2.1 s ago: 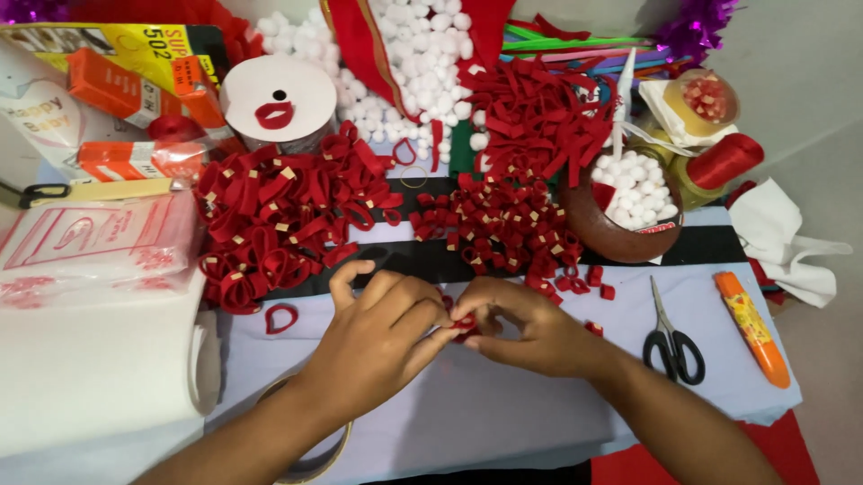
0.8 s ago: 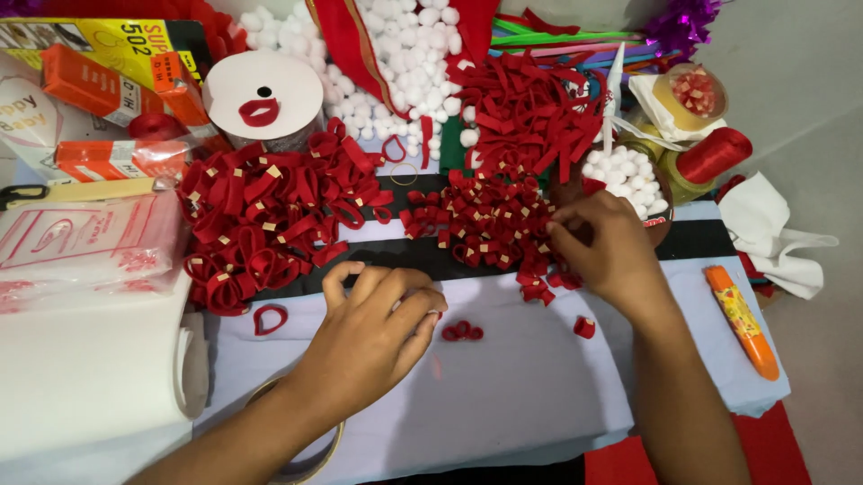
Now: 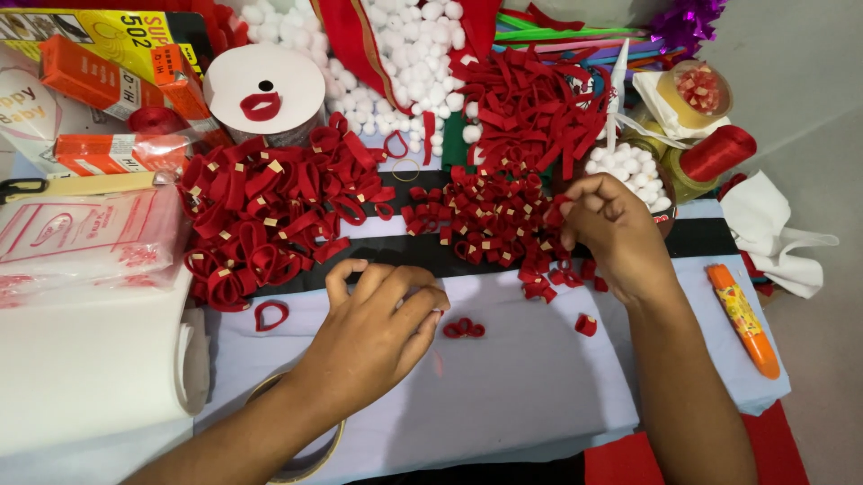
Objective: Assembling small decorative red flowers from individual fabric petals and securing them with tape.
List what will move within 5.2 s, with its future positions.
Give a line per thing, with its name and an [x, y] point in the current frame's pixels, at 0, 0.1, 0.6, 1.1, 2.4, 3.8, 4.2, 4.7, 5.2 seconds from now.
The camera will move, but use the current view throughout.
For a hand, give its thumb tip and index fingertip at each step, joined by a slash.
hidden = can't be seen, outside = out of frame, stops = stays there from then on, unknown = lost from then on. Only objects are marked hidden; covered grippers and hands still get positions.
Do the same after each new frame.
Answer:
red fabric petal loop: hidden hidden hidden [549, 234] [448, 319] [452, 311] [458, 304] [457, 307] [458, 297]
left hand: [430, 309]/[436, 308] [429, 308]/[436, 309] [429, 309]/[435, 307] [430, 308]/[436, 305] [444, 324]/[436, 319] [441, 314]/[440, 310] stops
right hand: [565, 206]/[568, 203] [570, 203]/[570, 200] [538, 228]/[528, 213] [535, 238]/[538, 215] [452, 330]/[438, 310] [456, 317]/[455, 311] [468, 311]/[473, 298] [463, 317]/[462, 304] [467, 302]/[464, 301]

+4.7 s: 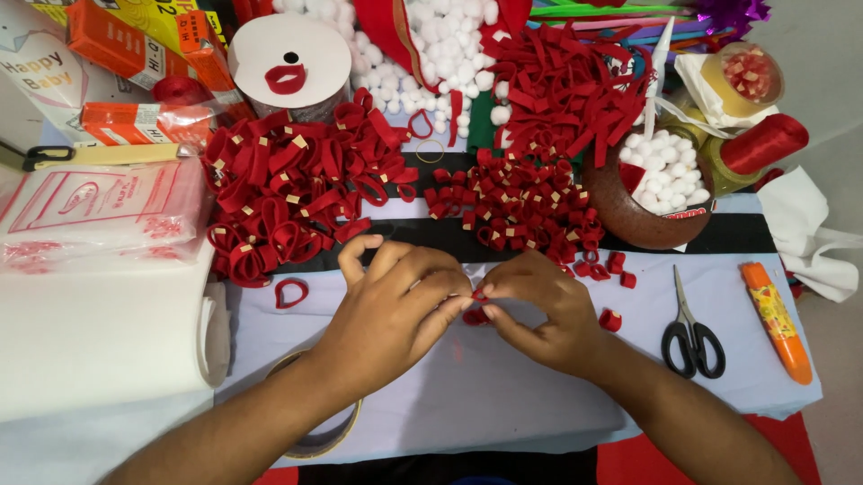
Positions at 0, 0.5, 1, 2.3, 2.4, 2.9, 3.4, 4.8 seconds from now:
left hand: [463, 297]/[464, 292] [461, 297]/[461, 282] [450, 299]/[457, 302] [455, 304]/[461, 313] [455, 304]/[461, 313] [454, 305]/[459, 313] [453, 303]/[458, 311] [455, 303]/[469, 303]
right hand: [485, 306]/[484, 292] [490, 290]/[487, 289] [510, 324]/[510, 321] [596, 262]/[591, 244] [609, 268]/[603, 251] [602, 269]/[594, 249] [617, 249]/[605, 237] [636, 284]/[644, 279]

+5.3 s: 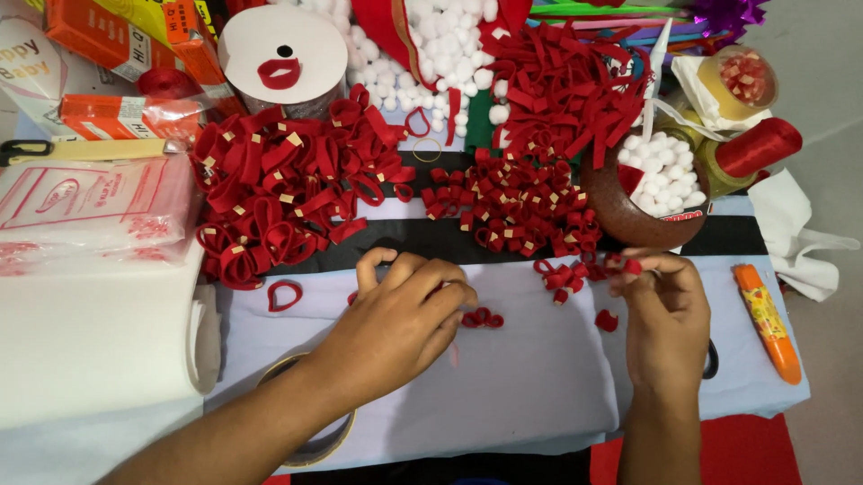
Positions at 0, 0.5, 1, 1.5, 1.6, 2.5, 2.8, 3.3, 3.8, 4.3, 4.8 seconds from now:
red fabric petal loop: [630, 267] [545, 334] [492, 345] [494, 339] [493, 341] [495, 342] [497, 343] [498, 345] [496, 344] [493, 334] [492, 337]
left hand: [453, 304]/[466, 307] [463, 314]/[472, 308] [488, 351]/[483, 344] [489, 346]/[488, 340] [490, 348]/[491, 334] [486, 341]/[484, 338] [486, 341]/[481, 339] [486, 342]/[484, 340] [458, 310]/[456, 317] stops
right hand: [631, 272]/[640, 265] [552, 339]/[540, 318] [500, 351]/[506, 321] [501, 348]/[498, 337] [500, 346]/[499, 337] [499, 352]/[499, 345] [500, 354]/[502, 345] [502, 357]/[499, 351] [503, 356]/[501, 346] [495, 347]/[493, 340] [503, 351]/[507, 338]

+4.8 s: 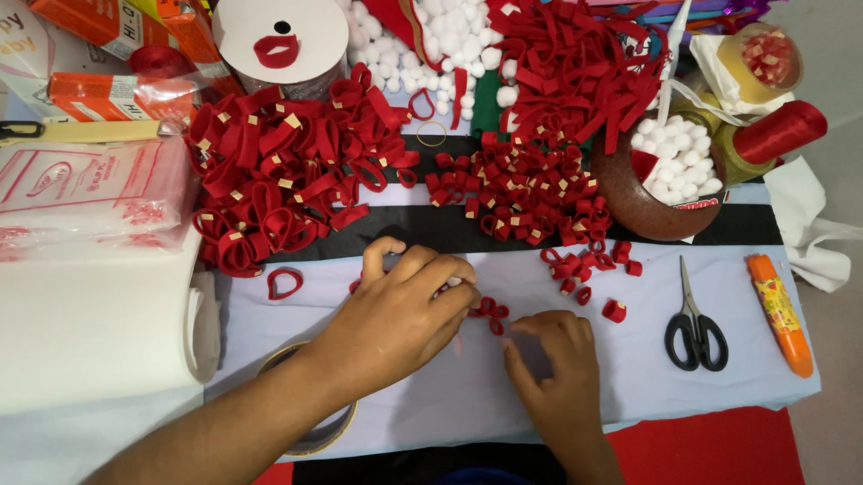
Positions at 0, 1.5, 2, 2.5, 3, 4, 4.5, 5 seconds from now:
red fabric petal loop: [583, 295] [592, 300] [514, 342] [500, 349] [495, 343] hidden hidden [486, 334]
left hand: [458, 297]/[461, 304] [455, 300]/[459, 306] [498, 361]/[495, 342] [490, 340]/[484, 339] [485, 333]/[482, 328] [475, 336]/[477, 335] [463, 330]/[481, 334] [482, 318]/[480, 313]
right hand: [507, 342]/[511, 329] [592, 310]/[597, 297] [518, 349]/[509, 337] [501, 375]/[513, 347] [498, 357]/[497, 347] [515, 347]/[515, 338] [501, 336]/[501, 325] [504, 340]/[503, 331]

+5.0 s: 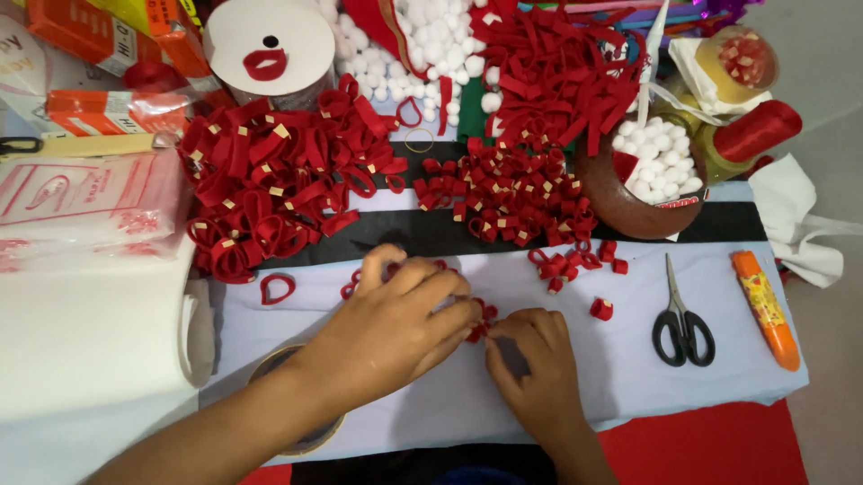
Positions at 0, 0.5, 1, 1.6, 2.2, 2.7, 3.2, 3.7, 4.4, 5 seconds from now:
left hand: [466, 317]/[464, 313] [477, 369]/[465, 369] [462, 343]/[467, 333] [469, 337]/[470, 325] [476, 346]/[454, 317] [475, 348]/[453, 315] [481, 343]/[462, 304] [483, 339]/[471, 310] [482, 342]/[479, 310] [479, 341]/[472, 307]
right hand: [491, 340]/[490, 331] [497, 344]/[494, 341] [493, 345]/[488, 342] [487, 343]/[487, 333] [511, 336]/[505, 332] [498, 341]/[492, 328] [503, 328]/[501, 304] [495, 324]/[494, 302] stops

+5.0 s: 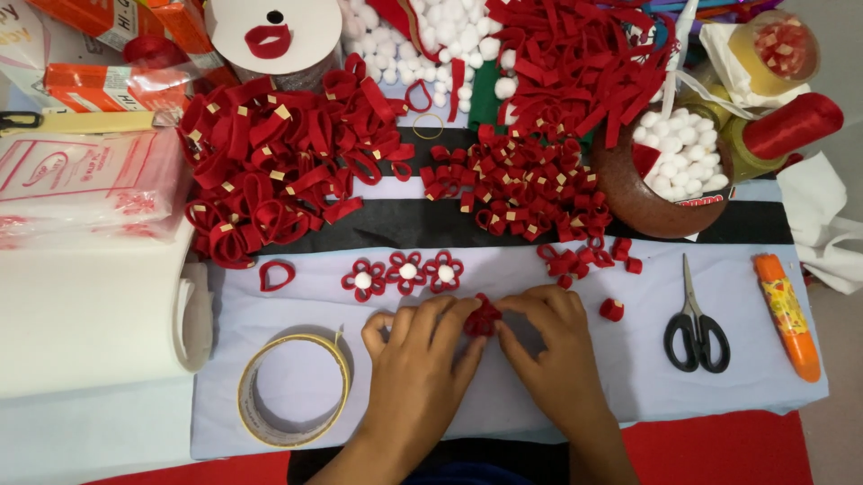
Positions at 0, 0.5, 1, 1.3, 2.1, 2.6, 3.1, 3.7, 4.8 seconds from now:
left hand: [480, 336]/[474, 300] [483, 334]/[473, 299] [483, 334]/[471, 299] [485, 334]/[474, 299] [469, 333]/[468, 310] [476, 330]/[469, 316] [482, 324]/[468, 315] [431, 348]/[446, 321] [422, 361]/[429, 357]
right hand: [500, 323]/[497, 302] [502, 327]/[497, 301] [501, 326]/[493, 296] [501, 325]/[494, 306] [508, 329]/[502, 311] [502, 323]/[497, 312] [503, 324]/[496, 311] [544, 330]/[529, 320] [715, 157]/[718, 125]

